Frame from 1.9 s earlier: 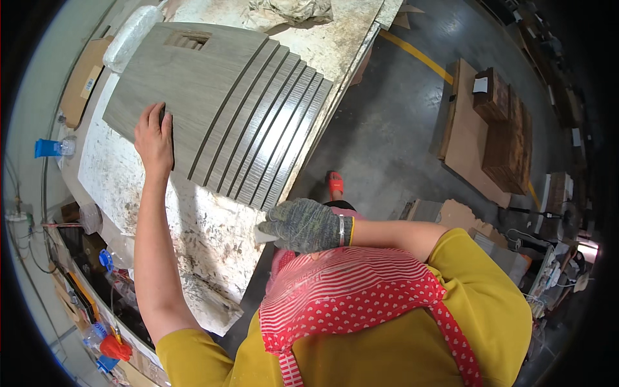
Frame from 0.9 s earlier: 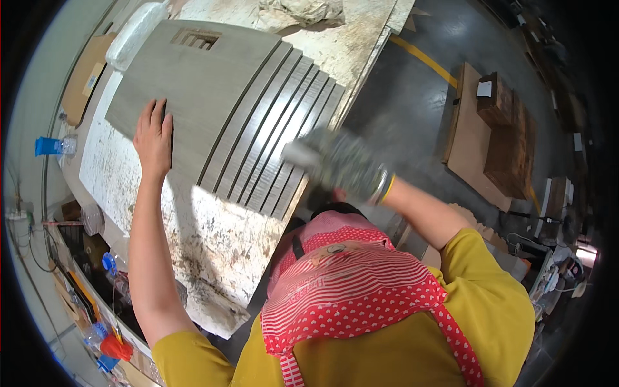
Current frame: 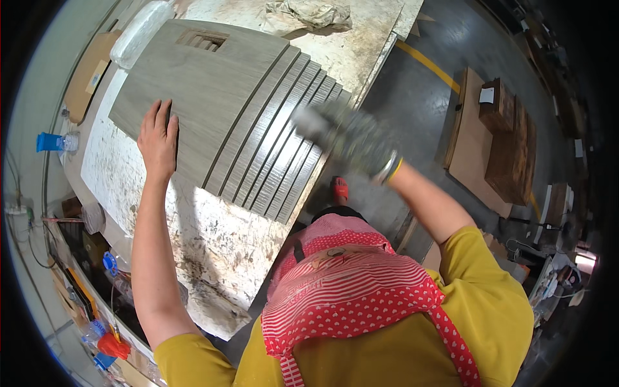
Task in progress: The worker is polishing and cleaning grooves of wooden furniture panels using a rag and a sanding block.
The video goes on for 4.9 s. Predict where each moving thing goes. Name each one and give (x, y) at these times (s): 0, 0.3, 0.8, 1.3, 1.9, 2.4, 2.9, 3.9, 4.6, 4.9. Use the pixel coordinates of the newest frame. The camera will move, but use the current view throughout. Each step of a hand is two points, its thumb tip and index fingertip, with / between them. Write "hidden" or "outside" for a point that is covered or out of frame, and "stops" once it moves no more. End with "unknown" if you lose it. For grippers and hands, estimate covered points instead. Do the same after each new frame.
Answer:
small grey sanding block: (306, 120) (331, 66) (247, 229) (298, 84) (316, 43) (227, 204) (243, 102) (200, 284) stops
stained off-white rag: (308, 15) (308, 15) (308, 15) (308, 15) (308, 15) (308, 15) (308, 15) (308, 15) (294, 14) (294, 15)
right hand: (314, 139)/(305, 120) (337, 76)/(341, 63) (261, 220)/(246, 212) (304, 102)/(297, 82) (322, 57)/(324, 40) (247, 200)/(226, 185) (262, 122)/(241, 103) (210, 285)/(201, 269) (320, 10)/outside (305, 21)/(304, 7)

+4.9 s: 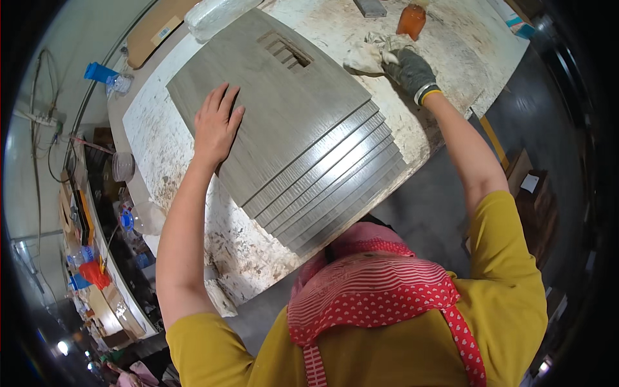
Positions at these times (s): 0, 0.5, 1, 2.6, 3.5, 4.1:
stained off-white rag: (377, 54) (274, 149) (320, 121) (365, 113) (273, 170) (342, 141)
right hand: (386, 65)/(389, 48) (278, 168)/(262, 145) (327, 135)/(318, 109) (372, 135)/(366, 116) (283, 189)/(277, 176) (341, 170)/(336, 152)

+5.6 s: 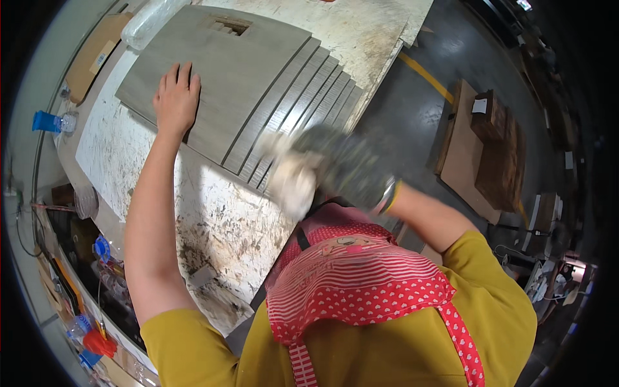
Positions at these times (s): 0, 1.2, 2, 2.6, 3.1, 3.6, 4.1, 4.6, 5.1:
stained off-white rag: (292, 174) (281, 191) (344, 112) (327, 98) (316, 109) (285, 174) (318, 90) (334, 64) (368, 57)
left hand: (195, 78)/(187, 64) (196, 76)/(188, 62) (198, 136)/(179, 133) (273, 156)/(279, 122) (227, 84)/(217, 61) (228, 83)/(219, 61) (224, 89)/(218, 64) (217, 91)/(214, 66) (215, 98)/(211, 72)
right hand: (310, 170)/(287, 176) (297, 200)/(278, 186) (348, 103)/(348, 89) (333, 99)/(333, 84) (310, 118)/(302, 115) (288, 164)/(267, 163) (336, 99)/(310, 100) (372, 78)/(343, 62) (357, 68)/(356, 62)

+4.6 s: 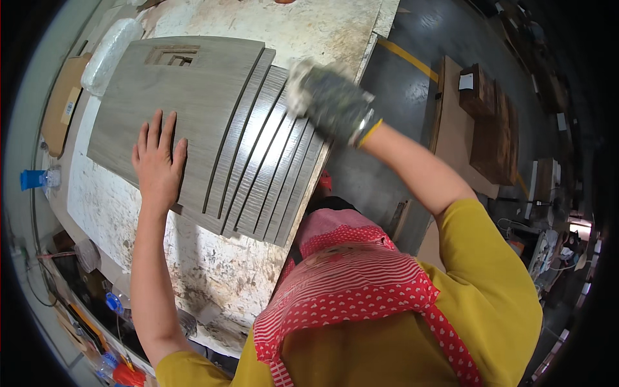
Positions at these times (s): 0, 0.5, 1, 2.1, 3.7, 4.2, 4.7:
stained off-white rag: (302, 87) (341, 65) (317, 61) (295, 139) (290, 166) (271, 249) (291, 186)
right hand: (347, 97)/(312, 83) (330, 80)/(329, 72) (319, 71)/(312, 63) (287, 149)/(296, 143) (277, 204)/(280, 184) (274, 246)/(269, 236) (292, 208)/(290, 196)

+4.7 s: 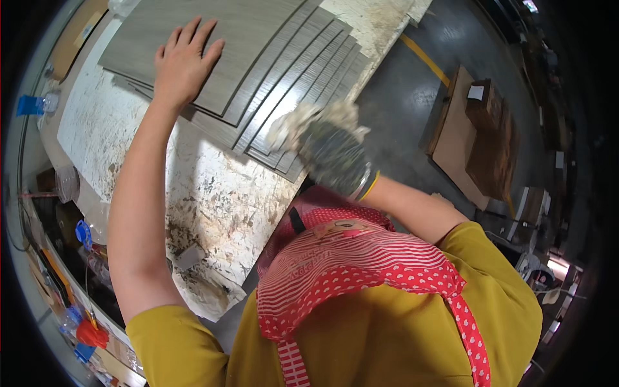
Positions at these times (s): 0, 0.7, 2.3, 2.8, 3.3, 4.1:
stained off-white rag: (308, 124) (326, 101) (346, 80) (364, 52) (385, 43) (326, 130)
left hand: (221, 46)/(213, 22) (210, 49)/(204, 25) (206, 51)/(202, 27) (208, 47)/(205, 23) (200, 57)/(197, 32) (216, 42)/(208, 19)
right hand: (305, 147)/(304, 135) (334, 127)/(324, 120) (349, 78)/(338, 89) (357, 64)/(355, 58) (373, 43)/(373, 39) (317, 155)/(312, 137)

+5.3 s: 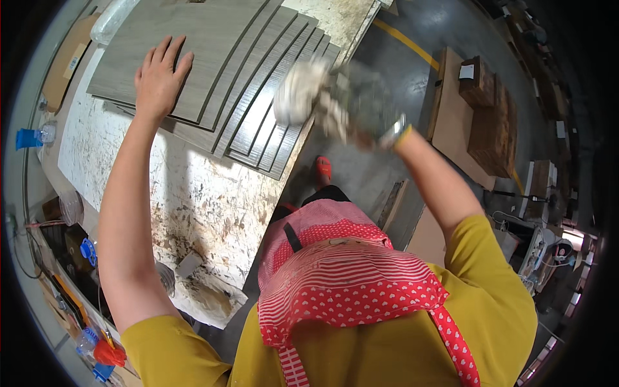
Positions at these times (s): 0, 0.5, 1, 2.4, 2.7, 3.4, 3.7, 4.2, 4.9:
stained off-white rag: (305, 95) (273, 158) (247, 124) (289, 70) (317, 20) (331, 13) outside hidden hidden
right hand: (321, 109)/(309, 103) (290, 152)/(288, 155) (257, 171)/(254, 167) (286, 80)/(286, 69) (320, 45)/(316, 29) (342, 3)/outside outside outside outside

